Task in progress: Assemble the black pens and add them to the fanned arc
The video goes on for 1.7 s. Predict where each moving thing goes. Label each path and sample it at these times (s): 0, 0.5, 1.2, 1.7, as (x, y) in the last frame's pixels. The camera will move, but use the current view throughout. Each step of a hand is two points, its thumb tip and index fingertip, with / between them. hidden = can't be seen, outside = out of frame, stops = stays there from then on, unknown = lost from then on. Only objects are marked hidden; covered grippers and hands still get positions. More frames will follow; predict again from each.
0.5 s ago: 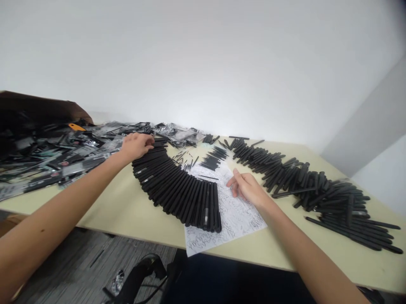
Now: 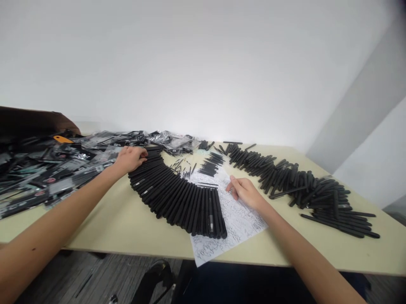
left hand: (147, 159)/(146, 156) (150, 156)/(146, 157) (177, 183)/(173, 186) (181, 192)/(174, 197)
right hand: (229, 176)/(228, 193) (241, 176)/(243, 185) (279, 186)/(281, 187) (276, 188)/(282, 192)

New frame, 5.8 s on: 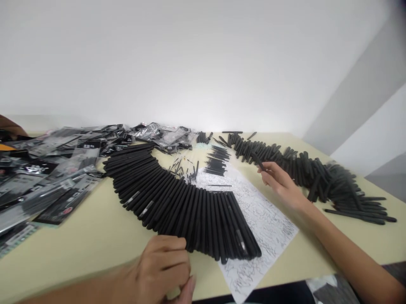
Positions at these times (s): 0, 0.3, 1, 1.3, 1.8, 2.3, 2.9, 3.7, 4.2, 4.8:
black pen: (260, 165) (243, 179) (168, 202) (173, 206) (174, 205) (180, 209) (197, 187) (184, 199) (183, 199) (187, 200)
right hand: (262, 171)/(258, 169) (248, 183)/(240, 180) (192, 199)/(187, 197) (195, 204)/(185, 201) (199, 202)/(187, 197) (190, 213)/(189, 206) (211, 194)/(207, 191) (203, 204)/(204, 201) (197, 203)/(200, 206) (200, 201)/(200, 202)

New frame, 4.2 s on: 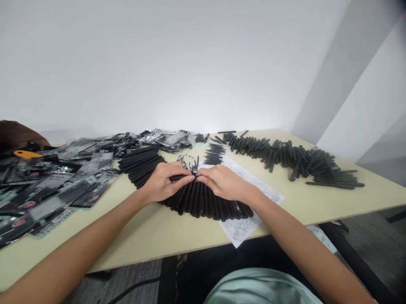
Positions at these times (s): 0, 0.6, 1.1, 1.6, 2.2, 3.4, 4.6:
left hand: (193, 177)/(193, 179) (195, 179)/(192, 179) (196, 183)/(192, 187) (193, 178)/(186, 186) (190, 177)/(187, 174) (193, 181)/(192, 166) (188, 173)/(180, 180)
right hand: (199, 178)/(201, 183) (201, 178)/(201, 181) (202, 181)/(199, 181) (200, 179)/(199, 179) (198, 176)/(197, 175) (202, 175)/(199, 175) (204, 170)/(200, 170)

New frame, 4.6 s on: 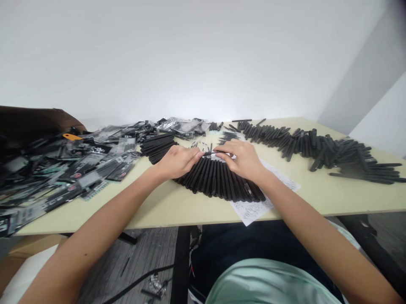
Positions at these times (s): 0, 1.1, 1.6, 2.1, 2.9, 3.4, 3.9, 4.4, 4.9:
black pen: (200, 155) (201, 160) (203, 161) (202, 159) (194, 155) (184, 150) (189, 154) (189, 157) (191, 158)
thin pen refill: hidden hidden hidden (213, 157) (210, 152) (231, 136) hidden hidden hidden
black pen end piece: (227, 155) (223, 160) (225, 159) (227, 155) (230, 150) (248, 139) (249, 142) hidden hidden
left hand: (201, 155)/(194, 162) (209, 165)/(210, 157) (209, 163)/(209, 157) (209, 163)/(211, 156) (203, 154)/(202, 155) (196, 149)/(190, 147) (198, 154)/(192, 153) (200, 156)/(196, 152) (201, 159)/(198, 152)
right hand: (217, 154)/(213, 153) (215, 161)/(212, 167) (215, 160)/(213, 168) (215, 160)/(216, 169) (220, 152)/(217, 154) (237, 138)/(237, 142) (242, 142)/(245, 143) (241, 145)/(246, 144) (238, 151)/(240, 151)

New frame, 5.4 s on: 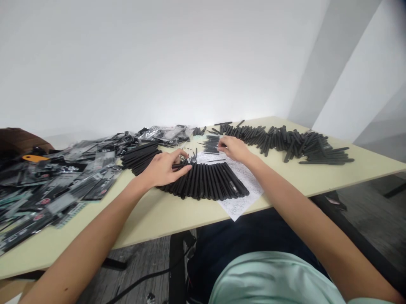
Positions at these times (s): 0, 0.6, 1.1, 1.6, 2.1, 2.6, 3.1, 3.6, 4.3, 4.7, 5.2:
black pen: (178, 165) (174, 158) (174, 158) (177, 160) (184, 166) (179, 162) (179, 161) (180, 162) (188, 162) (189, 163) (189, 156)
thin pen refill: (211, 147) (198, 152) (198, 153) (199, 157) (198, 163) hidden hidden hidden hidden hidden hidden
black pen end piece: hidden (219, 150) (221, 150) (219, 153) (212, 159) (213, 150) (212, 149) (210, 154) (204, 159) (204, 161) hidden
left hand: (189, 166)/(186, 160) (189, 158)/(185, 156) (187, 157)/(185, 156) (190, 162)/(189, 161) (194, 167)/(193, 168) (191, 161)/(189, 164) (190, 159)/(188, 162) (190, 161)/(188, 163) (195, 166)/(192, 160) (196, 168)/(194, 162) (191, 160)/(187, 157)
right hand: (219, 149)/(220, 149) (211, 153)/(210, 155) (212, 153)/(211, 155) (211, 156)/(208, 158) (205, 162)/(203, 166) (207, 145)/(211, 157) (209, 152)/(204, 152) (205, 157)/(202, 156) (199, 163)/(198, 160) (199, 164)/(199, 167) (203, 152)/(204, 149)

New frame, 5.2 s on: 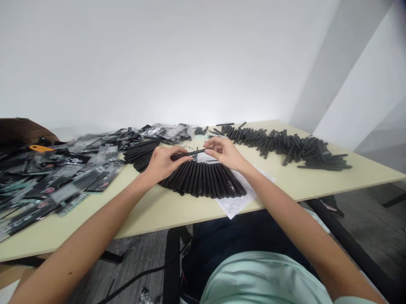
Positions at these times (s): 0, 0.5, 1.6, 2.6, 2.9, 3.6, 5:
right hand: (204, 151)/(204, 148) (204, 151)/(205, 147) (204, 149)/(210, 157) (205, 146)/(213, 156) (205, 147)/(207, 154) (202, 150)/(207, 158) (206, 144)/(208, 161)

